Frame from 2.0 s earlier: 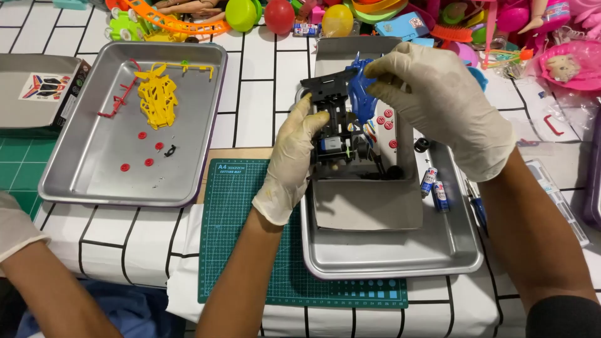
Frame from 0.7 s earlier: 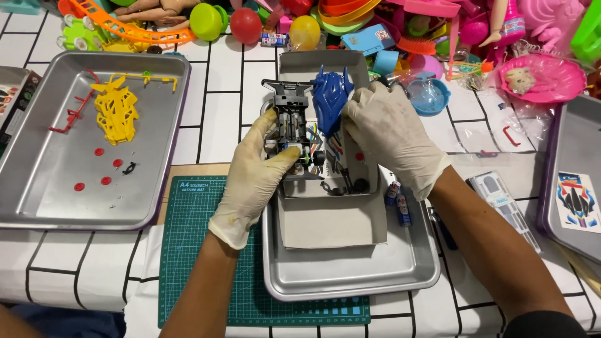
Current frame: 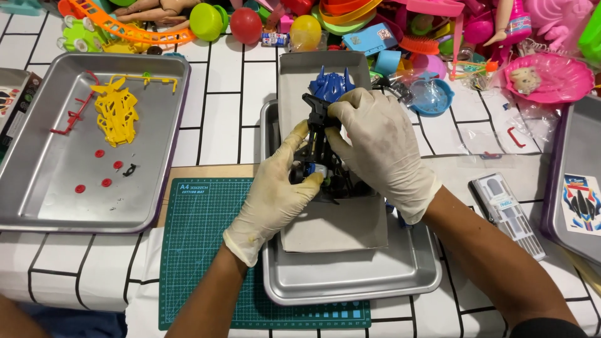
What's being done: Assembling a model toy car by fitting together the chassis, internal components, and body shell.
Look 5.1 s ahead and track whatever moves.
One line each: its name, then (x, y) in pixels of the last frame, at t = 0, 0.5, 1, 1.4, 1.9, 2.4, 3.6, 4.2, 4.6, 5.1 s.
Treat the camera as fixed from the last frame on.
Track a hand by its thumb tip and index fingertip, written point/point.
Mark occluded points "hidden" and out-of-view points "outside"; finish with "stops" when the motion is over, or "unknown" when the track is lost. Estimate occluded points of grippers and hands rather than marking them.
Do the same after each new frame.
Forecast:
black toy car chassis: (319, 146) (320, 148) (310, 137) (281, 125) (289, 125) (290, 129) (296, 129) stops
blue and white AA battery: (393, 197) (393, 197) (393, 197) (393, 197) (397, 191) (401, 184) (290, 116) (282, 118) (289, 118) (285, 124)
left hand: (322, 175)/(308, 120) (313, 173)/(300, 111) (304, 165)/(296, 108) (283, 147)/(264, 101) (288, 151)/(267, 92) (289, 148)/(264, 88) (296, 153)/(265, 96) (297, 150)/(272, 97) (296, 155)/(275, 100) (289, 149)/(269, 99)
right hand: (335, 125)/(333, 115) (337, 130)/(337, 117) (358, 105)/(359, 97) (363, 126)/(376, 123) (394, 204)/(414, 186) (396, 190)/(403, 169) (300, 121)/(303, 115) (291, 137)/(286, 130) (293, 139)/(288, 129) (300, 137)/(283, 122)

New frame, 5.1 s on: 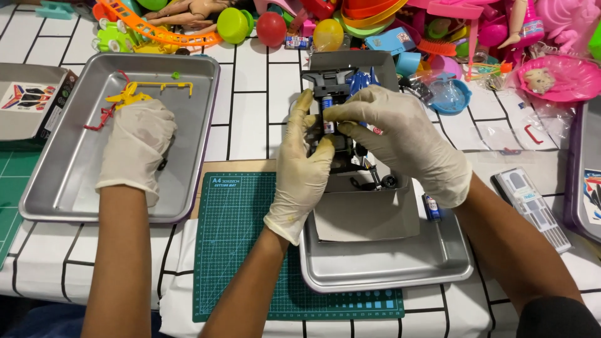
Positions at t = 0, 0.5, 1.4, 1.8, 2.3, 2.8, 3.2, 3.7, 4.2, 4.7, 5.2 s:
black toy car chassis: (333, 117) (325, 119) (327, 118) (328, 118) (327, 119) (326, 120) (328, 116) (337, 118) (345, 126) stops
blue and white AA battery: (328, 115) (320, 116) (319, 117) (320, 118) (320, 119) (321, 117) (321, 118) (329, 128) (339, 136) stops
blue and white AA battery: (431, 207) (431, 207) (356, 113) (337, 118) (330, 119) (329, 116) (333, 112) (342, 128) (344, 130) (347, 133) (350, 135)
left hand: (327, 141)/(310, 92) (324, 127)/(306, 97) (319, 131)/(309, 97) (317, 135)/(308, 98) (319, 134)/(306, 98) (318, 133)/(306, 96) (333, 132)/(308, 93) (349, 138)/(342, 115) (358, 143)/(355, 124) stops
right hand: (339, 128)/(326, 112) (443, 229)/(431, 184) (350, 126)/(353, 99) (337, 120)/(338, 97) (332, 120)/(328, 96) (332, 115)/(328, 92) (333, 119)/(357, 61) (343, 115)/(350, 103) (349, 123)/(347, 109) (348, 117)/(348, 102) (348, 117)/(347, 106)

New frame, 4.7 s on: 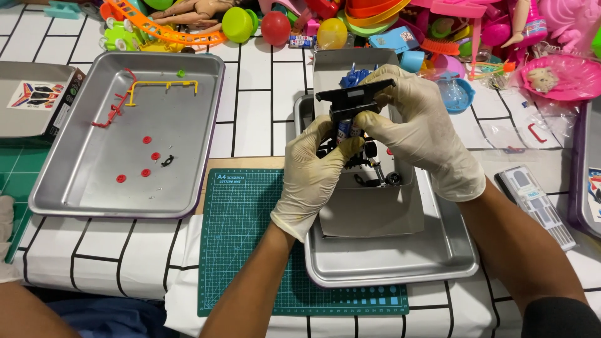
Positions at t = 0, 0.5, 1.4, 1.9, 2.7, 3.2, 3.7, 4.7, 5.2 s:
left hand: (361, 138)/(359, 123) (362, 138)/(360, 124) (364, 139)/(360, 127) (362, 137)/(361, 123) (360, 138)/(360, 124) (362, 137)/(359, 115) (375, 140)/(358, 116) (356, 134)/(348, 110) (362, 138)/(358, 112)
right hand: (354, 112)/(354, 98) (354, 112)/(353, 102) (353, 112)/(348, 102) (356, 110)/(352, 97) (357, 112)/(355, 98) (352, 114)/(351, 100) (347, 117)/(350, 98) (356, 110)/(358, 93) (352, 113)/(359, 79)

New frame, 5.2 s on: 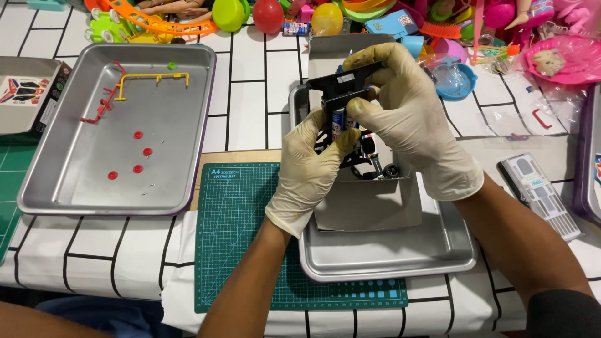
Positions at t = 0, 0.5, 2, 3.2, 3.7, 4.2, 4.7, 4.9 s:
black toy car chassis: (345, 108) (344, 109) (348, 110) (349, 113) (336, 106) (308, 100) (313, 100) (315, 101)
blue and white AA battery: (337, 121) (337, 123) (338, 122) (340, 122) (327, 116) (301, 102) (306, 103) (308, 104)
blue and white AA battery: (350, 121) hidden (353, 118) (354, 119) (341, 111) (314, 96) (319, 99) (321, 100)
left hand: (357, 129)/(352, 101) (357, 130)/(350, 99) (360, 131)/(354, 112) (358, 128)/(351, 101) (349, 124)/(335, 99) (324, 107)/(315, 88) (328, 112)/(317, 91) (331, 112)/(318, 93)
right hand: (345, 102)/(352, 66) (345, 107)/(354, 71) (383, 91)/(376, 37) (386, 83)/(373, 41) (381, 84)/(373, 41) (376, 73)/(385, 38) (361, 100)/(352, 83) (359, 101)/(350, 84)

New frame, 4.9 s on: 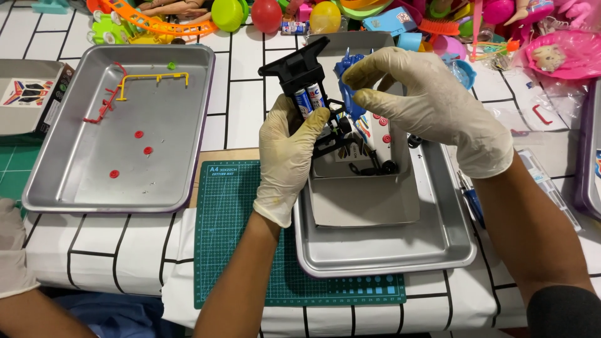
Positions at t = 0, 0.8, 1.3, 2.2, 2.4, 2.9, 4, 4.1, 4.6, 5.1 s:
black toy car chassis: (311, 98) (317, 103) (320, 104) (321, 102) (333, 104) (337, 107) (315, 112) (315, 111) (310, 109) (302, 102)
blue and white AA battery: (304, 101) (311, 105) (313, 106) (315, 108) (326, 115) (331, 116) (309, 106) (307, 104) (303, 102) (294, 100)
blue and white AA battery: (316, 97) (323, 101) (326, 103) (328, 104) (338, 115) (343, 117) (321, 108) (320, 108) (317, 98) (366, 96)
left hand: (327, 109)/(315, 90) (332, 113)/(325, 88) (335, 114)/(325, 88) (335, 115)/(324, 90) (343, 122)/(341, 101) (345, 123)/(343, 119) (312, 104)/(321, 92) (312, 103)/(319, 87) (307, 101)/(315, 96) (296, 99)/(305, 96)
right hand: (354, 98)/(345, 81) (347, 107)/(338, 86) (346, 105)/(338, 92) (337, 106)/(337, 73) (335, 105)/(338, 52) (339, 102)/(339, 55) (329, 121)/(322, 87) (330, 119)/(322, 85) (336, 107)/(312, 103) (355, 107)/(352, 99)

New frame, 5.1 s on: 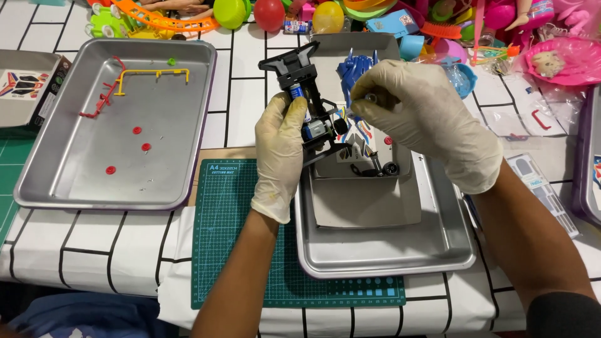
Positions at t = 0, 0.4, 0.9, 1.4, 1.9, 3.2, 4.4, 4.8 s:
black toy car chassis: (306, 101) (318, 105) (328, 108) (330, 107) (328, 105) (319, 103) stops
blue and white AA battery: (299, 100) (313, 102) (325, 101) (328, 101) (338, 110) hidden hidden hidden
left hand: (301, 98)/(309, 96) (312, 107)/(316, 96) (317, 111)/(315, 95) (325, 113)/(315, 94) (318, 114)/(310, 93) (320, 109)/(315, 84) (313, 113)/(315, 88) (314, 113)/(316, 89)
right hand: (360, 108)/(357, 100) (359, 87)/(351, 79) (334, 118)/(327, 92) (335, 119)/(332, 79) (337, 107)/(353, 86) (395, 97)/(395, 99) (407, 103)/(402, 88) (400, 110)/(405, 97)

